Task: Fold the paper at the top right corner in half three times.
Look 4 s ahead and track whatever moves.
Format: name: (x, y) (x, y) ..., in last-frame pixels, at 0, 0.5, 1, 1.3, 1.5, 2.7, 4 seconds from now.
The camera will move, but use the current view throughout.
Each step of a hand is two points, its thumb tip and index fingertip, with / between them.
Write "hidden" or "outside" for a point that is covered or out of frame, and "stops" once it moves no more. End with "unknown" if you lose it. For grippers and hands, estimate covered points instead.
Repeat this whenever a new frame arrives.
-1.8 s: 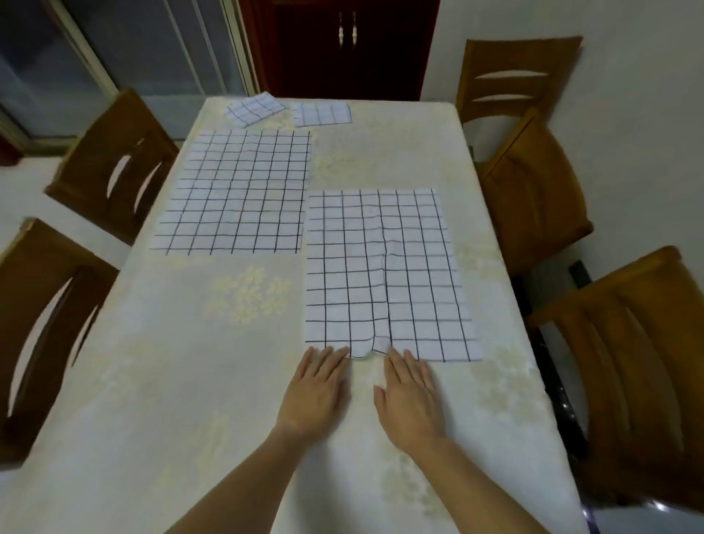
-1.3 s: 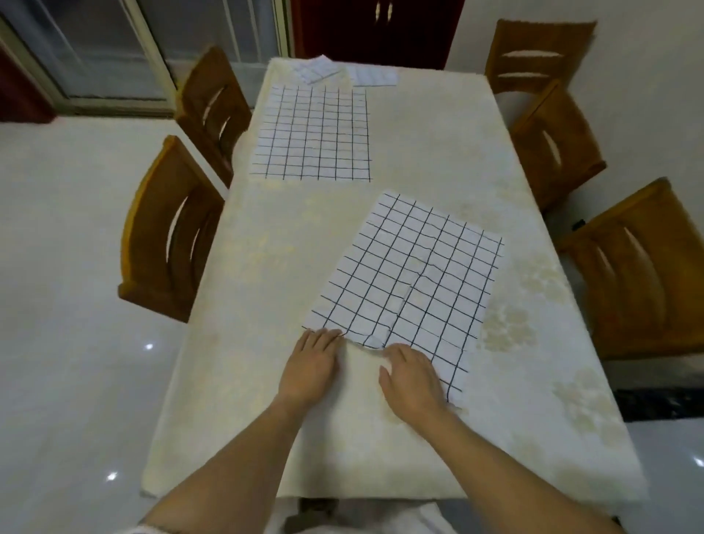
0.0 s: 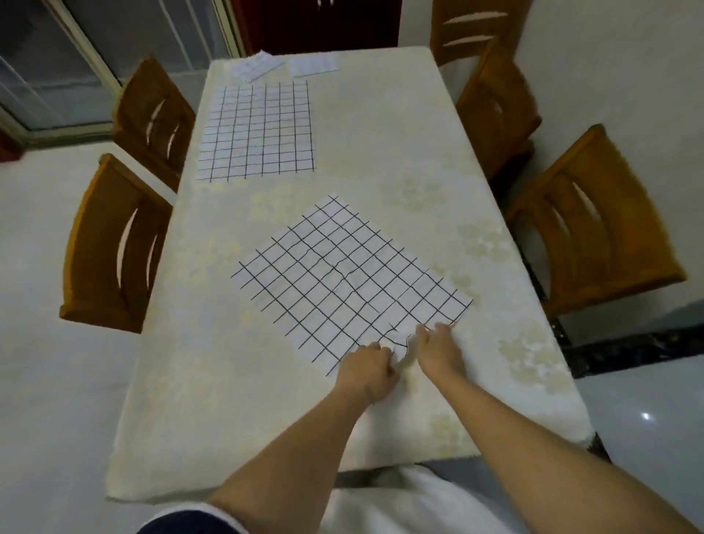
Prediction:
white grid-patterned paper sheet: (347, 286) (331, 285) (402, 288) (403, 290) (400, 290) (388, 293) (393, 296)
left hand: (392, 365)/(384, 363) (400, 353)/(391, 357) (373, 311)/(355, 286) (364, 322)/(337, 298) (360, 328)/(334, 307) (360, 258)/(350, 240) (364, 323)/(347, 281)
right hand: (421, 328)/(437, 324) (376, 306)/(370, 309) (470, 277)/(484, 245) (396, 311)/(407, 277) (390, 324)/(395, 292) (364, 258)/(365, 236) (467, 288)/(496, 273)

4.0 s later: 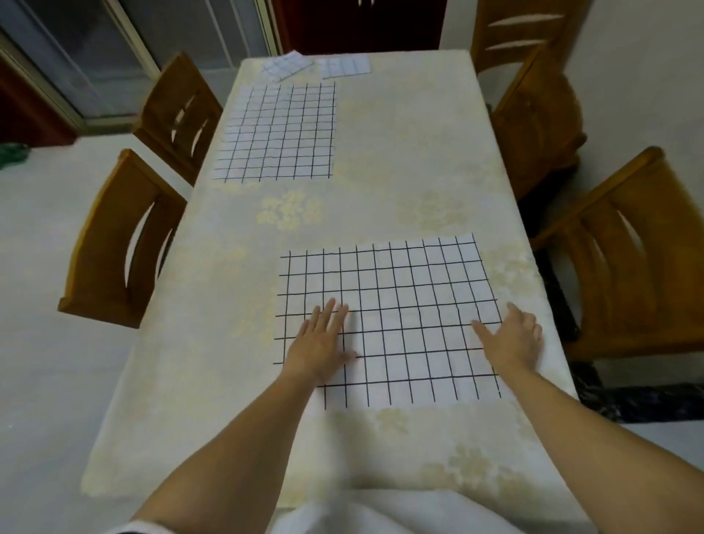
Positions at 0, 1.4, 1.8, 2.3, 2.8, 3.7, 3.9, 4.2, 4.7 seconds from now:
white grid-patterned paper sheet: (391, 322) (377, 320) (325, 331) (319, 321) (325, 320) stops
left hand: (354, 349)/(342, 301) (387, 352)/(369, 276) (283, 328)/(270, 286) (265, 310)/(266, 285) (274, 316)/(268, 286) (275, 317)/(273, 290) stops
right hand: (473, 322)/(510, 308) (423, 265)/(433, 293) (310, 281)/(313, 266) (296, 307)/(306, 287) (292, 313)/(306, 283) (343, 279)/(353, 260) (357, 269)/(362, 248) (357, 280)/(360, 256) (372, 382)/(369, 339)

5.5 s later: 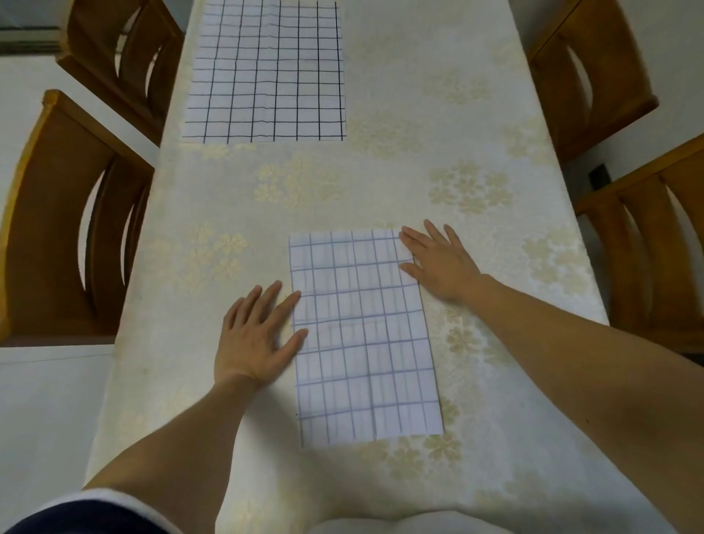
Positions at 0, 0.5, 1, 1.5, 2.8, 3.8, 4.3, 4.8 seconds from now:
white grid-patterned paper sheet: (361, 330) (359, 334) (361, 336) (390, 381) (427, 369) (423, 365) (429, 368) (432, 370)
left hand: (300, 328)/(293, 290) (300, 327)/(293, 290) (398, 353)/(431, 340) (419, 327)/(416, 326) (375, 380)/(343, 298) (416, 411)/(407, 322) (424, 395)/(412, 306) (418, 412)/(406, 308)
right hand: (404, 263)/(404, 231) (429, 436)/(420, 369) (413, 365)/(422, 367) (444, 381)/(457, 391) (486, 327)/(499, 298) (499, 356)/(538, 351) (514, 361)/(517, 369) (531, 361)/(522, 351)

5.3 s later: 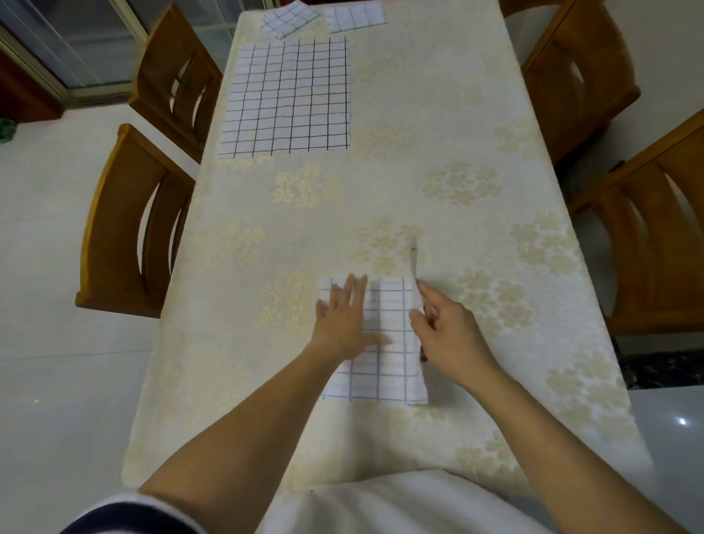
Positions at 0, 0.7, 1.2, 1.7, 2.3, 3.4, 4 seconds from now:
white grid-patterned paper sheet: (383, 338) (365, 342) (362, 340) (362, 338) (363, 334) (373, 336) (388, 336)
left hand: (388, 336)/(362, 276) (311, 335)/(311, 306) (309, 330)/(310, 304) (396, 359)/(401, 335) (407, 395)/(407, 337) (367, 356)/(348, 290) (352, 303)/(337, 277)
right hand: (415, 309)/(414, 275) (359, 357)/(361, 313) (347, 354)/(356, 309) (400, 314)/(391, 289) (404, 301)/(403, 267) (408, 345)/(424, 354) (425, 341)/(442, 348)

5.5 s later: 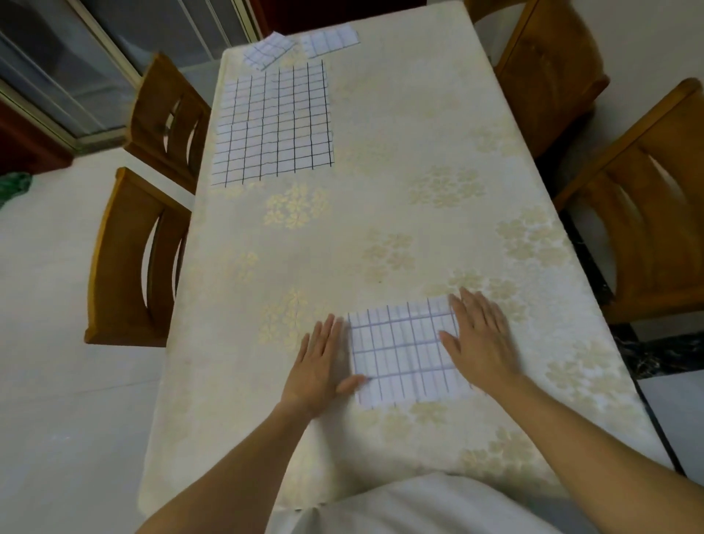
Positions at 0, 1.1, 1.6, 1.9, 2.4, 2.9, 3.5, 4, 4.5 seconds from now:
white grid-patterned paper sheet: (412, 350) (416, 350) (413, 350) (383, 356) (382, 361) (381, 360) (386, 360) (409, 364) (415, 350)
left hand: (366, 374)/(338, 319) (413, 390)/(394, 305) (412, 388)/(387, 304) (369, 381)/(350, 323) (351, 357)/(341, 329) (366, 325)/(363, 303) (369, 309)/(362, 309) (378, 320)/(368, 327) (365, 350)/(361, 360)
right hand: (443, 331)/(456, 302) (442, 332)/(446, 330) (447, 344)/(447, 334) (394, 346)/(398, 317) (394, 370)/(386, 337) (382, 362)/(383, 332) (404, 343)/(413, 337) (412, 331)/(415, 335) (435, 313)/(437, 302)

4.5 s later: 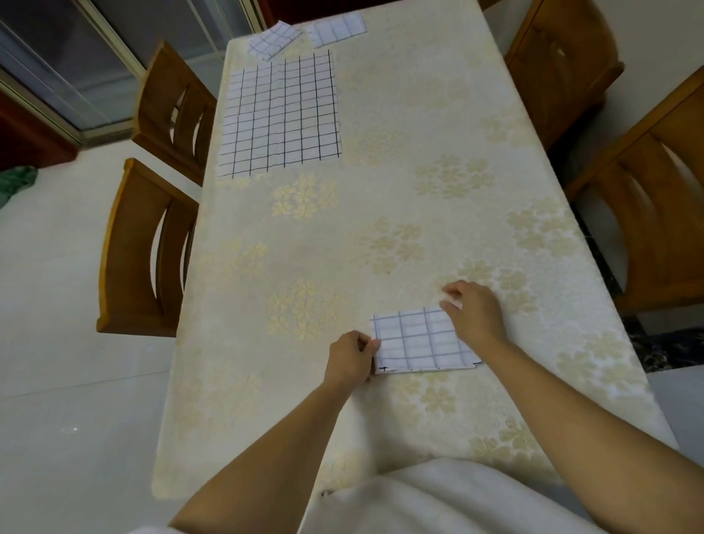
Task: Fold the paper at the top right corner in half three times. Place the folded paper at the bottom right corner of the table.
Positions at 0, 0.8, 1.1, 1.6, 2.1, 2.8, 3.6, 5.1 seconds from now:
white grid-patterned paper sheet: (425, 340) (428, 338) (425, 341) (425, 338) (422, 340) (404, 334) (177, 411) outside
left hand: (375, 340)/(371, 351) (397, 339)/(390, 309) (388, 357)/(376, 315) (418, 368)/(393, 310) (397, 381)/(370, 309) (354, 323)/(357, 332) (106, 425)/(129, 419) outside
right hand: (445, 304)/(447, 293) (397, 352)/(401, 317) (437, 336)/(446, 303) (406, 346)/(410, 312) (436, 332)/(444, 296) (425, 309)/(428, 311) (198, 380)/(212, 372) outside

